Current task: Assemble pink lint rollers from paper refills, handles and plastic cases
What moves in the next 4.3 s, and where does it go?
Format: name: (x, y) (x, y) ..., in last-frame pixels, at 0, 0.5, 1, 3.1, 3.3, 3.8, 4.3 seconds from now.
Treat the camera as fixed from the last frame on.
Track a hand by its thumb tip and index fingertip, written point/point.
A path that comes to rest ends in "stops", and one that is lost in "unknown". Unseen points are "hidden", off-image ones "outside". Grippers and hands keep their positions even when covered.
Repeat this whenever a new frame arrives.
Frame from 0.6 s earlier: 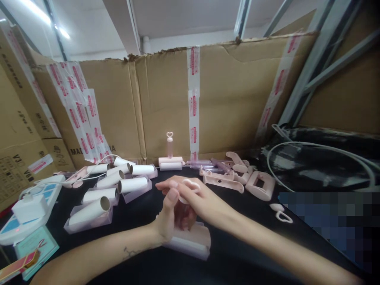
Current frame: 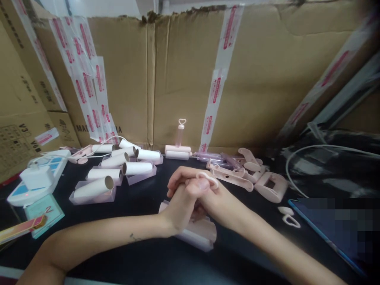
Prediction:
pink lint roller in clear case: (194, 230) (192, 229) (187, 223) (184, 156) stops
pink heart-loop handle cap: (208, 179) (201, 180) (213, 189) (187, 128) stops
white paper refill roll: (138, 169) (138, 169) (138, 169) (163, 185) (181, 194) (232, 181) (228, 209)
clear purple plastic case: (142, 177) (142, 177) (142, 177) (166, 192) (185, 203) (182, 186) (217, 171)
round pink end cap: hidden hidden hidden hidden hidden (188, 180) (214, 198)
left hand: (207, 178)/(213, 191) (206, 185)/(206, 196) (215, 199)/(199, 208) (166, 264)/(187, 265) (177, 220)/(165, 176) (171, 193)/(178, 176) (199, 182)/(223, 177)
right hand: (184, 184)/(174, 191) (179, 176)/(172, 182) (207, 182)/(197, 194) (182, 191)/(183, 187) (204, 205)/(207, 197) (234, 175)/(220, 166) (246, 169)/(213, 164)

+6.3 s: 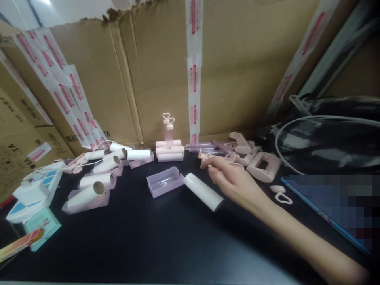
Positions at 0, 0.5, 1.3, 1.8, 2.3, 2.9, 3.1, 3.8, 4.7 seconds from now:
white paper refill roll: (204, 192) (194, 189) (198, 231) (202, 227) (198, 231) (156, 197) (190, 193) (188, 204) (191, 213)
round pink end cap: hidden hidden (189, 211) (199, 216) (197, 224) (133, 194) (164, 187) (164, 202) hidden
round pink end cap: hidden hidden (199, 203) (201, 202) (202, 200) (211, 189) (214, 198) (209, 208) (188, 197)
right hand: (208, 169)/(204, 171) (192, 193)/(196, 188) (200, 177)/(185, 184) (196, 180)/(188, 186) (196, 181)/(189, 186) (201, 178)/(189, 179) (202, 178)/(183, 180) (211, 190)/(185, 190) (223, 166)/(224, 159)

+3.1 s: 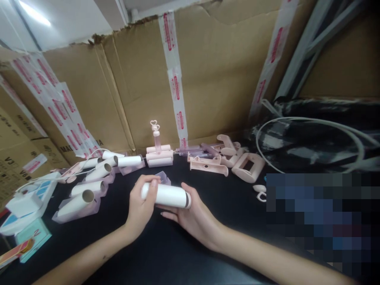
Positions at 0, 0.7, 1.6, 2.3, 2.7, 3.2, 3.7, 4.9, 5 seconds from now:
white paper refill roll: (167, 196) (166, 207) (167, 215) (150, 194) (151, 197) (159, 202) (158, 238) (167, 272) (167, 275)
round pink end cap: (143, 192) (143, 206) hidden hidden hidden hidden hidden hidden hidden
round pink end cap: (190, 199) (187, 209) (166, 200) hidden hidden hidden hidden hidden hidden
pink roller holder frame: (208, 167) (208, 167) (204, 165) (177, 194) (174, 196) (173, 186) (172, 221) (161, 247) (161, 248)
left hand: (152, 179)/(156, 180) (153, 193)/(156, 198) (172, 218)/(170, 192) (158, 192)/(140, 172) (160, 195)/(145, 171) (168, 217)/(157, 171) (158, 250)/(159, 212) (147, 243)/(152, 250) (147, 243)/(151, 251)
right hand: (179, 181)/(163, 184) (186, 192)/(168, 193) (204, 168)/(206, 162) (175, 183)/(169, 183) (170, 191)/(168, 186) (166, 204)/(166, 191) (167, 250)/(168, 217) (169, 277)/(183, 265) (166, 276)/(183, 267)

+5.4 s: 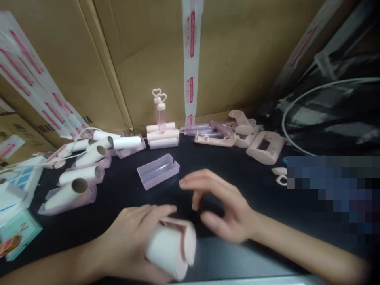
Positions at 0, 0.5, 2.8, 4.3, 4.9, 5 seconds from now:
white paper refill roll: (165, 250) (163, 197) (176, 204) (177, 207) (172, 208) (177, 207)
clear purple plastic case: (158, 172) (158, 172) (177, 207) (179, 211) stops
pink roller holder frame: (181, 231) (179, 189) (175, 191) (175, 195) (169, 198) (172, 197)
clear purple handle tube: hidden hidden (209, 124) (178, 186) (173, 197) (171, 196)
left hand: (172, 271)/(174, 215) (171, 208)/(155, 159) (167, 213)/(166, 183) (167, 216)/(166, 182) (168, 215)/(165, 187) (169, 217)/(166, 187)
right hand: (203, 216)/(183, 192) (178, 209)/(168, 186) (212, 119)/(215, 115) (185, 184)/(169, 185) (139, 202)/(168, 212) (147, 186)/(177, 200)

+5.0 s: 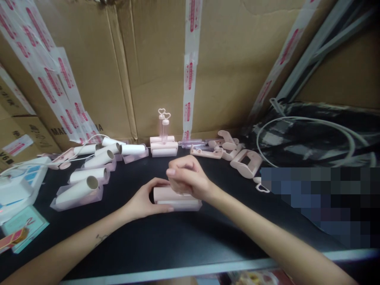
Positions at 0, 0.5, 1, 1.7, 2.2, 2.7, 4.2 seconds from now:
white paper refill roll: (179, 203) (179, 209) (175, 205) (174, 210) (170, 206) (168, 203) (174, 206)
clear purple plastic case: (181, 207) (180, 215) (176, 211) (176, 216) (170, 211) (169, 208) (175, 211)
pink roller holder frame: (175, 195) (174, 201) (184, 198) (178, 207) (169, 200) (166, 197) (184, 200)
clear purple handle tube: (182, 181) (175, 179) (172, 176) (174, 173) (170, 174) (171, 175) (170, 181)
pink heart-loop handle cap: (261, 185) (261, 185) (261, 167) (239, 177) (168, 155) (167, 157) (172, 160)
left hand: (173, 210)/(169, 187) (170, 215)/(171, 186) (158, 222)/(161, 170) (201, 175)/(195, 187) (186, 177)/(176, 182) (185, 178)/(175, 185) (157, 213)/(155, 185)
right hand: (166, 173)/(186, 185) (171, 178)/(188, 183) (237, 166)/(237, 168) (236, 168)/(237, 177) (157, 154)/(154, 166) (163, 147)/(156, 171) (191, 207)/(183, 185)

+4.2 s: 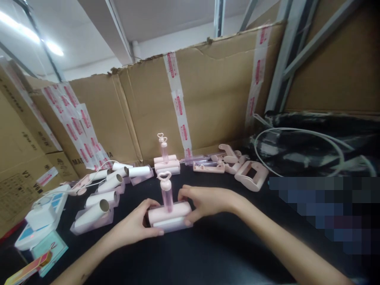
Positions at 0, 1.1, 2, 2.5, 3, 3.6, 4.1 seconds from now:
white paper refill roll: (171, 222) (169, 178) stops
clear purple plastic case: (173, 227) (169, 182) stops
pink roller holder frame: (170, 212) (168, 171) stops
clear purple handle tube: (167, 199) (166, 161) stops
pink heart-loop handle cap: (165, 180) (165, 147) stops
white paper refill roll: (140, 171) (142, 172) (153, 203) (178, 202) (189, 194) (197, 201) (215, 180)
clear purple plastic case: (142, 178) (145, 178) (153, 195) (173, 209) (176, 175) (147, 199) (145, 199)
left hand: (159, 232)/(157, 204) (137, 180)/(140, 177) (154, 206)/(151, 179) (165, 210)/(166, 194) (170, 187)/(186, 184) (143, 206)/(134, 182) (202, 226)/(200, 197)
right hand: (190, 224)/(183, 203) (177, 200)/(170, 198) (179, 194)/(173, 182) (191, 167)/(187, 168) (185, 176)/(180, 184) (179, 197)/(182, 193) (198, 180)/(199, 176)

